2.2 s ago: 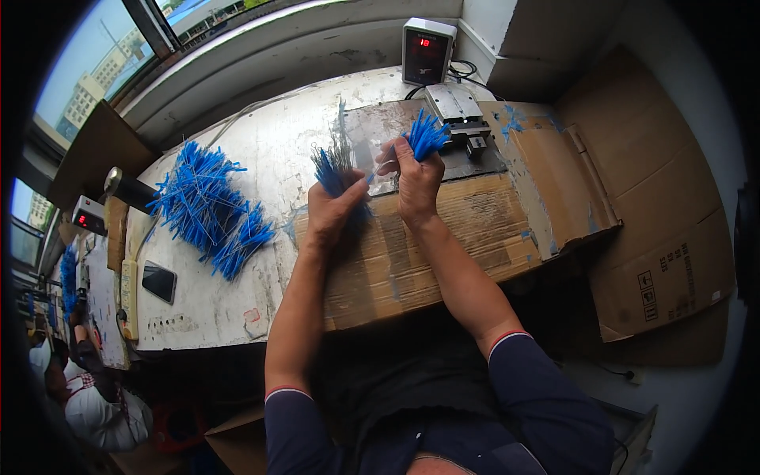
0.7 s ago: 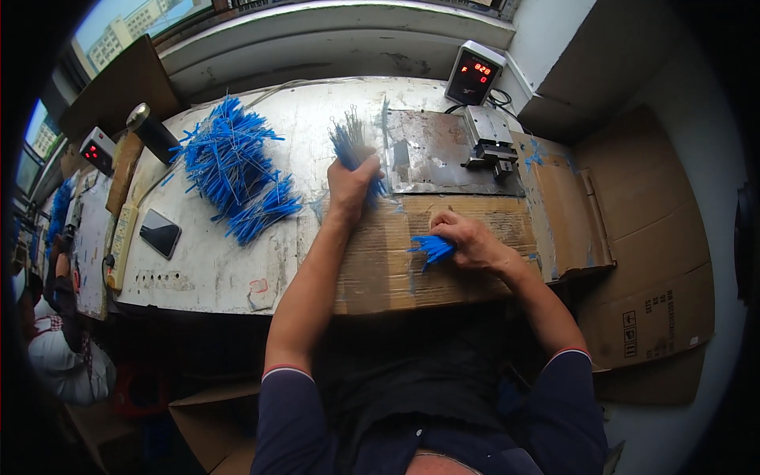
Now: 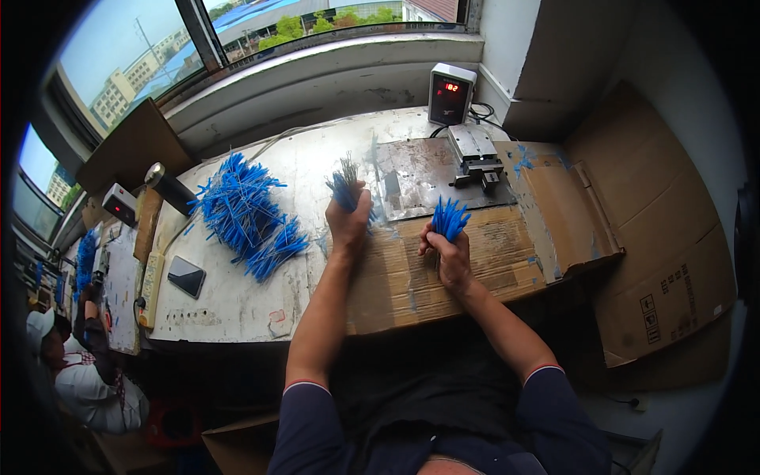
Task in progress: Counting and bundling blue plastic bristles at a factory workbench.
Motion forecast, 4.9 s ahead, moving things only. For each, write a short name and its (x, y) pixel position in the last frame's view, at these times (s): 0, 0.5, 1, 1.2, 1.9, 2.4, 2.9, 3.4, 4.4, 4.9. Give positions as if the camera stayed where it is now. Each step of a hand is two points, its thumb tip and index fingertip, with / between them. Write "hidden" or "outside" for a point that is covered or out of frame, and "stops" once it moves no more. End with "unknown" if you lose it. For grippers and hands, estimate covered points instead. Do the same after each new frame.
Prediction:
bundle of blue-tipped wire bristles: (350, 195) (368, 194) (364, 192) (366, 194) (363, 195) (352, 196) (369, 198) stops
bundle of blue-tipped wire bristles: (446, 228) (394, 200) (387, 193) (393, 188) (413, 181) (384, 202) (393, 197) (424, 181) (392, 199) (432, 182)
left hand: (367, 194)/(362, 187) (383, 195)/(374, 186) (382, 195)/(370, 186) (383, 197)/(371, 188) (385, 198)/(380, 190) (372, 198)/(370, 192) (384, 202)/(375, 195) (386, 204)/(375, 193) (386, 200)/(371, 192) (382, 202)/(367, 193)
right hand: (431, 231)/(427, 226) (373, 204)/(373, 199) (371, 197)/(372, 196) (374, 194)/(375, 195) (392, 180)/(394, 184) (385, 199)/(377, 188) (371, 201)/(374, 196) (400, 181)/(398, 182) (377, 201)/(384, 203) (410, 182)/(411, 180)

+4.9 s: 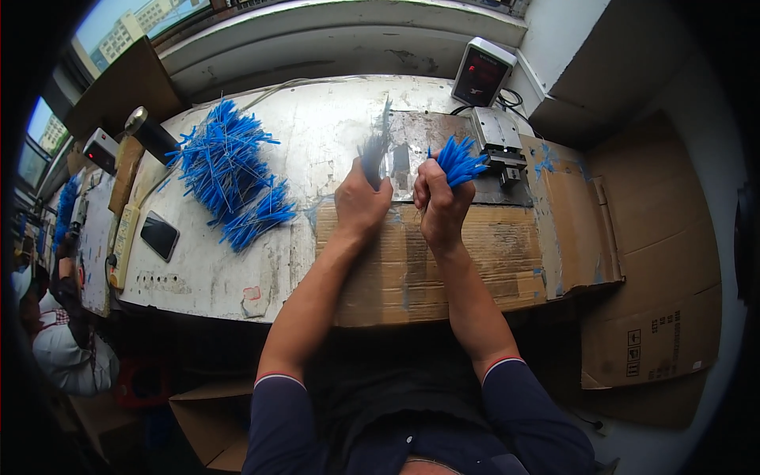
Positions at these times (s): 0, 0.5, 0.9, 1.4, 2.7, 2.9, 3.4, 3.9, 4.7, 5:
bundle of blue-tipped wire bristles: (373, 169) (387, 160) (392, 159) (372, 168) (395, 162) (384, 166) (382, 167) (385, 178) (388, 169) (366, 171)
bundle of blue-tipped wire bristles: (451, 169) (409, 176) (415, 171) (461, 171) (409, 174) (428, 174) (438, 170) (428, 178) (474, 173) (439, 174)
left hand: (386, 178)/(370, 165) (388, 176)/(377, 160) (392, 172)/(382, 152) (386, 180)/(369, 158) (391, 177)/(383, 154) (390, 177)/(376, 159) (394, 181)/(389, 165) (398, 190)/(391, 172) (386, 177)/(387, 164) (384, 175)/(378, 162)
right hand: (426, 164)/(427, 161) (386, 171)/(393, 170) (390, 168)/(399, 177) (442, 159)/(438, 162) (391, 172)/(402, 179) (409, 167)/(413, 172) (413, 164)/(412, 157) (405, 168)/(407, 159) (444, 154)/(446, 155) (407, 165)/(411, 169)

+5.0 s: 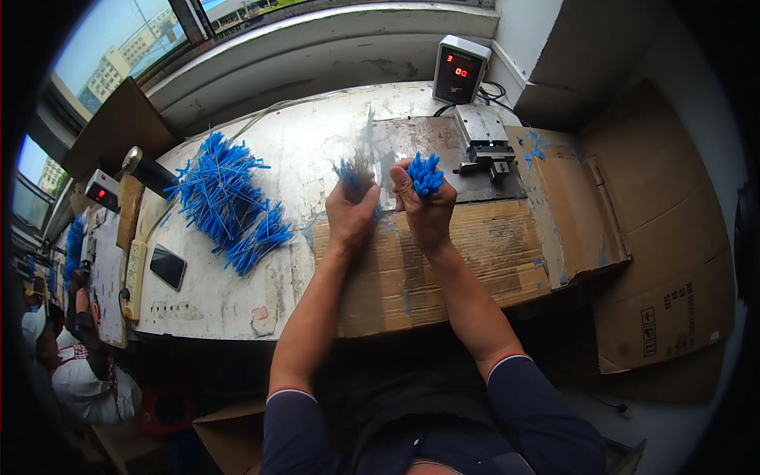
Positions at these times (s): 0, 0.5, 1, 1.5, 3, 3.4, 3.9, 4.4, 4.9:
bundle of blue-tipped wire bristles: (356, 184) (364, 181) (368, 181) (371, 182) (386, 215) (388, 218) (388, 218) (382, 206) (375, 221)
bundle of blue-tipped wire bristles: (424, 179) (392, 189) (392, 188) (422, 180) (419, 179) (423, 183) (474, 162) (417, 179) (401, 195)
left hand: (374, 186)/(367, 174) (382, 192)/(380, 177) (385, 196)/(380, 164) (389, 198)/(381, 167) (396, 242)/(407, 221) (392, 245)/(406, 227) (405, 243)/(413, 227) (398, 217)/(395, 210) (391, 236)/(393, 210)
right hand: (392, 175)/(396, 177) (372, 190)/(378, 182) (374, 188)/(384, 182) (401, 177)/(399, 177) (394, 198)/(393, 187) (393, 201)/(395, 192) (464, 145)/(461, 142) (392, 190)/(390, 180) (380, 213)/(378, 201)

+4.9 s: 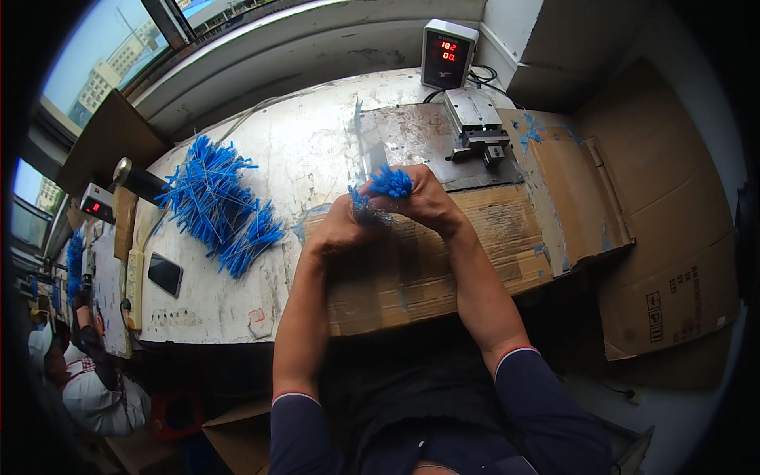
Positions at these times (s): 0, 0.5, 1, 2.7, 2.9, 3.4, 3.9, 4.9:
bundle of blue-tipped wire bristles: (367, 214) (372, 225) (374, 218) (326, 181) (332, 183) (303, 187) (346, 186) (363, 189)
bundle of blue-tipped wire bristles: (391, 186) (388, 203) (389, 194) (401, 173) (392, 179) (414, 178) (450, 160) (391, 169)
left hand: (384, 229)/(385, 201) (379, 227)/(387, 211) (377, 223)/(386, 206) (350, 177)/(357, 171) (355, 181)/(358, 176) (324, 169)/(325, 163) (367, 180)/(365, 172) (350, 180)/(356, 163)
right hand: (369, 206)/(367, 194) (367, 222)/(364, 207) (365, 211)/(367, 202) (385, 183)/(386, 179) (375, 195)/(377, 189) (403, 156)/(402, 161) (433, 142)/(430, 139) (377, 185)/(396, 178)

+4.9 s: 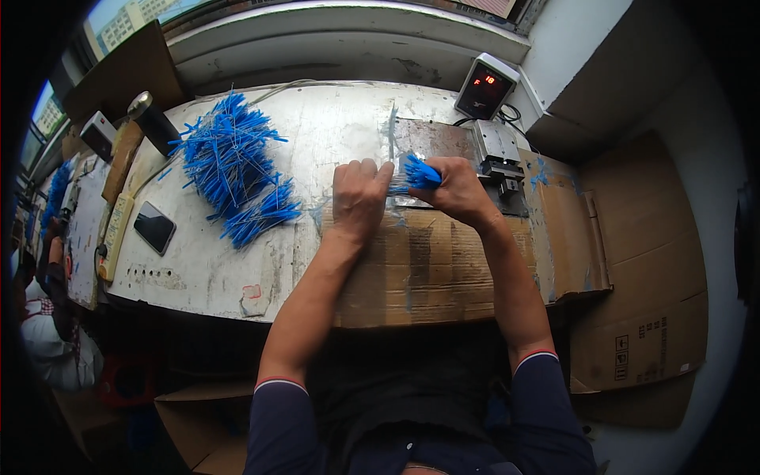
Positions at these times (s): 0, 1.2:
bundle of blue-tipped wire bristles: (425, 177) (448, 173)
right hand: (409, 188)/(427, 186) (421, 165)/(423, 166)

